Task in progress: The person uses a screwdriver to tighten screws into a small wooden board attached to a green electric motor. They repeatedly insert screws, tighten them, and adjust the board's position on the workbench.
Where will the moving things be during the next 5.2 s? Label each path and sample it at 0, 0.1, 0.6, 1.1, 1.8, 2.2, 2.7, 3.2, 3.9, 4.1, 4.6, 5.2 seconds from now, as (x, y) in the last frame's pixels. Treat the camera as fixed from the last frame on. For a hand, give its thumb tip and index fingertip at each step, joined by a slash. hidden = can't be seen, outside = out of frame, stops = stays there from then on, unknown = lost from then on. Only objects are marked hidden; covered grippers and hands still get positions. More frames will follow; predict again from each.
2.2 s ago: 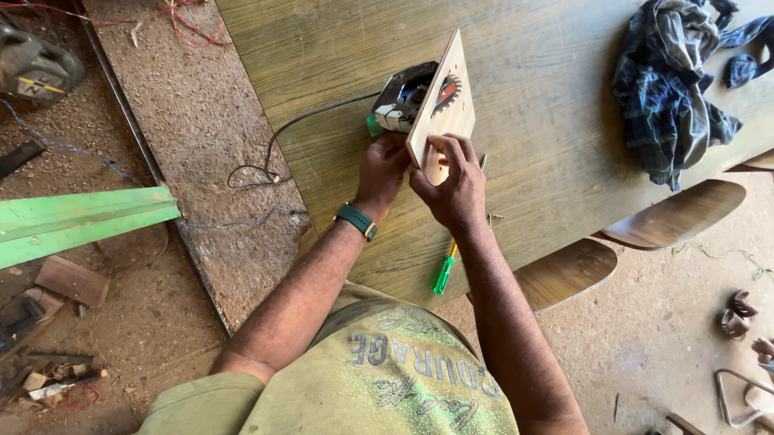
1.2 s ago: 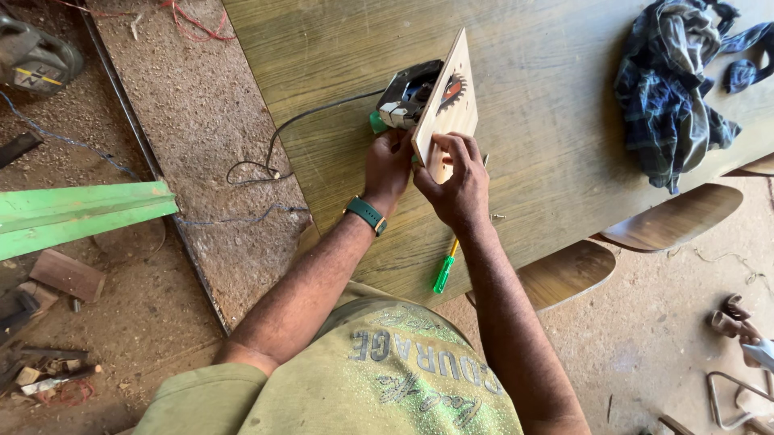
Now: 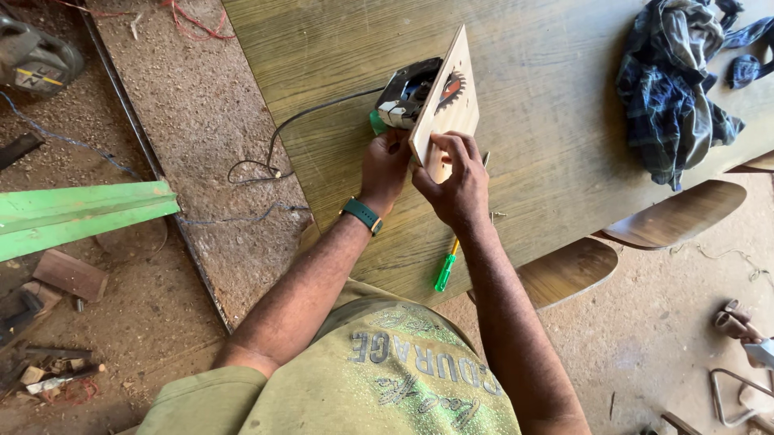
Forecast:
green circular saw with wooden board attached: (440, 100) (437, 100) (438, 100) (438, 101) (438, 100) (434, 102) (413, 108) (416, 106) (411, 103) stops
left hand: (412, 135)/(417, 138) (414, 132)/(417, 140) (409, 134)/(407, 138) (413, 135)/(407, 138) (410, 138)/(412, 140) (408, 133)/(411, 142) (414, 140)/(408, 130) (410, 124)/(406, 120) (408, 120)/(402, 117) (408, 112)/(405, 117) (411, 118)/(406, 118) (415, 121)/(400, 112)
right hand: (416, 169)/(433, 136) (417, 169)/(433, 136) (417, 170)/(433, 137) (418, 170)/(432, 137) (416, 170)/(433, 136) (417, 169)/(430, 137) (419, 158)/(425, 135) (424, 151)/(430, 136) (426, 144)/(430, 129) stops

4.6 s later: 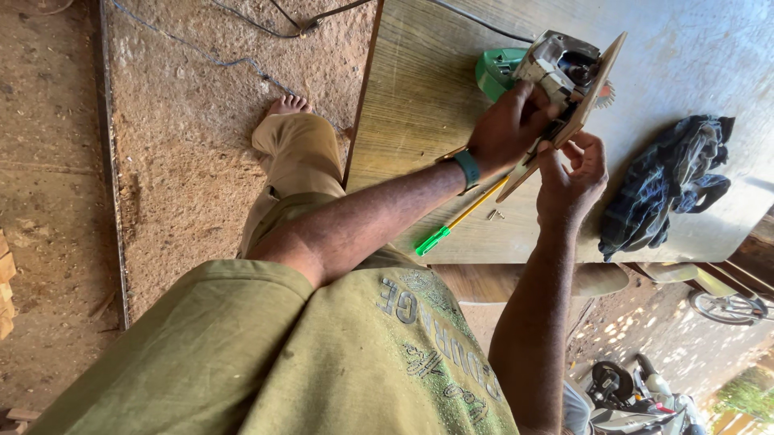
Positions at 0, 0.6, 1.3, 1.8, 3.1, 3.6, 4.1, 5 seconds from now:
right hand: (546, 145)/(563, 136) (547, 143)/(563, 134) (547, 143)/(564, 134) (547, 141)/(563, 134) (547, 139)/(565, 133) (548, 140)/(565, 133) (546, 142)/(582, 129) (559, 139)/(585, 128)

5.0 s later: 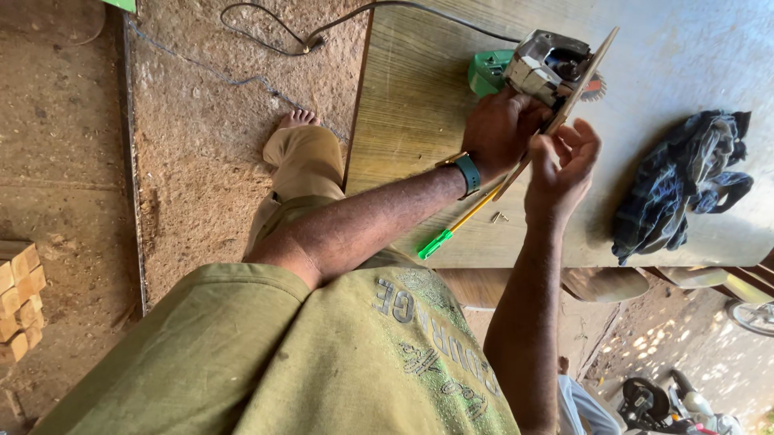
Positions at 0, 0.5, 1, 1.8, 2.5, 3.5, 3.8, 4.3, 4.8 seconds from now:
green circular saw with wooden board attached: (562, 95) (557, 102) (557, 102) (549, 98) (545, 103) (525, 115) (519, 109) (518, 114) (497, 95)
long yellow screwdriver with green handle: (476, 208) (476, 208) (476, 208) (476, 208) (476, 208) (476, 208) (476, 208) (486, 205) (511, 246)
left hand: (547, 114)/(539, 115) (544, 119)/(534, 120) (548, 119)/(539, 122) (541, 110)/(538, 119) (541, 116)/(532, 133) (474, 165)/(474, 172) (475, 138)/(477, 145) (468, 143)/(469, 147) (453, 98)/(453, 104)
right hand: (546, 137)/(571, 125) (572, 124)/(557, 127) (563, 127)/(560, 123) (564, 118)/(577, 113) (565, 118)/(575, 118) (477, 217)/(480, 210) (465, 223)/(472, 220) (441, 230)/(448, 229) (480, 305)/(488, 289)

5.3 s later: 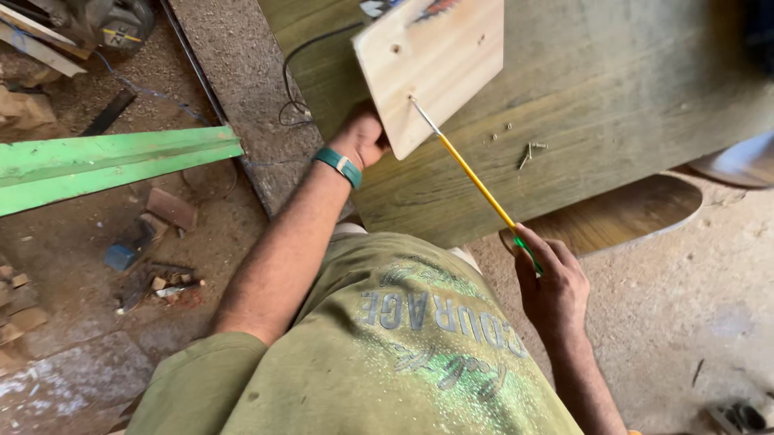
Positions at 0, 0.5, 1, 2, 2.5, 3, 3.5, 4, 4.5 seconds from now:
long yellow screwdriver with green handle: (476, 182) (497, 184) (512, 159) (533, 140) (530, 149) (532, 144) (543, 134) (546, 120) (560, 114)
left hand: (394, 102)/(404, 95) (403, 116)/(412, 105) (400, 109)/(409, 93) (402, 113)/(413, 101) stops
right hand: (515, 248)/(518, 226) (534, 246)/(540, 226) (570, 217)/(569, 196) (598, 180)/(603, 169) (592, 191)/(588, 181) (589, 192)/(590, 175) (601, 177)/(609, 175) (597, 137)/(615, 139) (572, 113)/(575, 121)

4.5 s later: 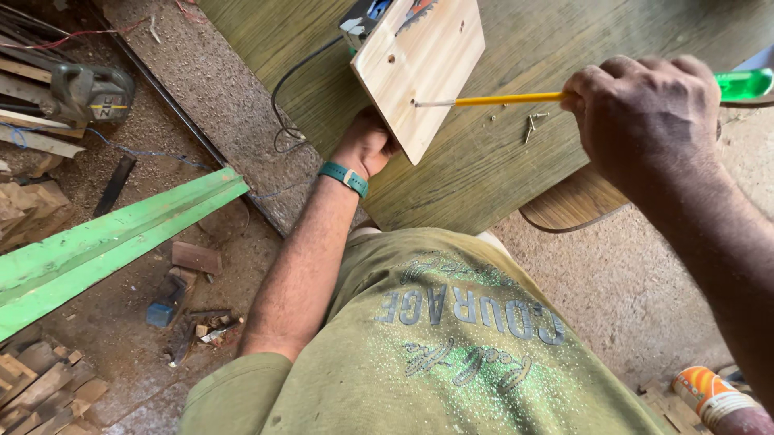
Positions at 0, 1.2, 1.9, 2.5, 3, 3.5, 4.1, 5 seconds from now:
long yellow screwdriver with green handle: (562, 95) (561, 93) (561, 97) (521, 102) (466, 79) stops
right hand: (574, 90)/(580, 95) (535, 96)/(542, 103) (514, 108)/(515, 98) (514, 95)/(511, 93) (446, 95)/(451, 86) (416, 100)/(423, 103) (416, 93)/(421, 95) (426, 94)/(432, 87)

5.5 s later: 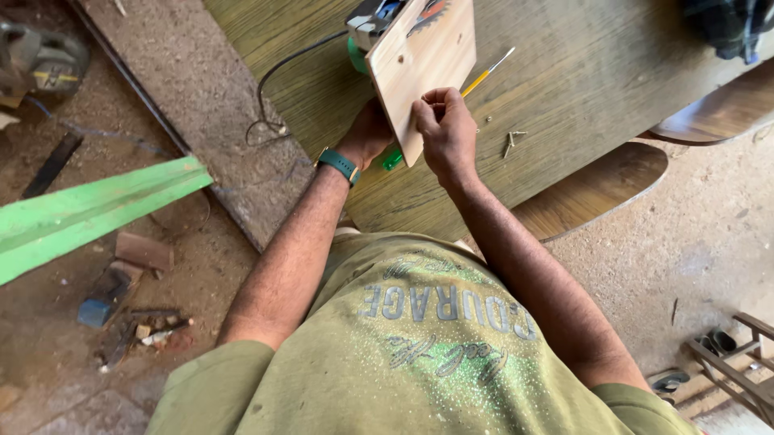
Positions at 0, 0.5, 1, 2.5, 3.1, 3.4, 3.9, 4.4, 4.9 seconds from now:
left hand: (409, 112)/(413, 104) (403, 114)/(408, 103) (399, 114)/(409, 112) (409, 121)/(409, 103) (403, 124)/(406, 118) (409, 123)/(414, 112) (403, 117)/(411, 115) (408, 124)/(412, 108) (408, 121)/(411, 108)

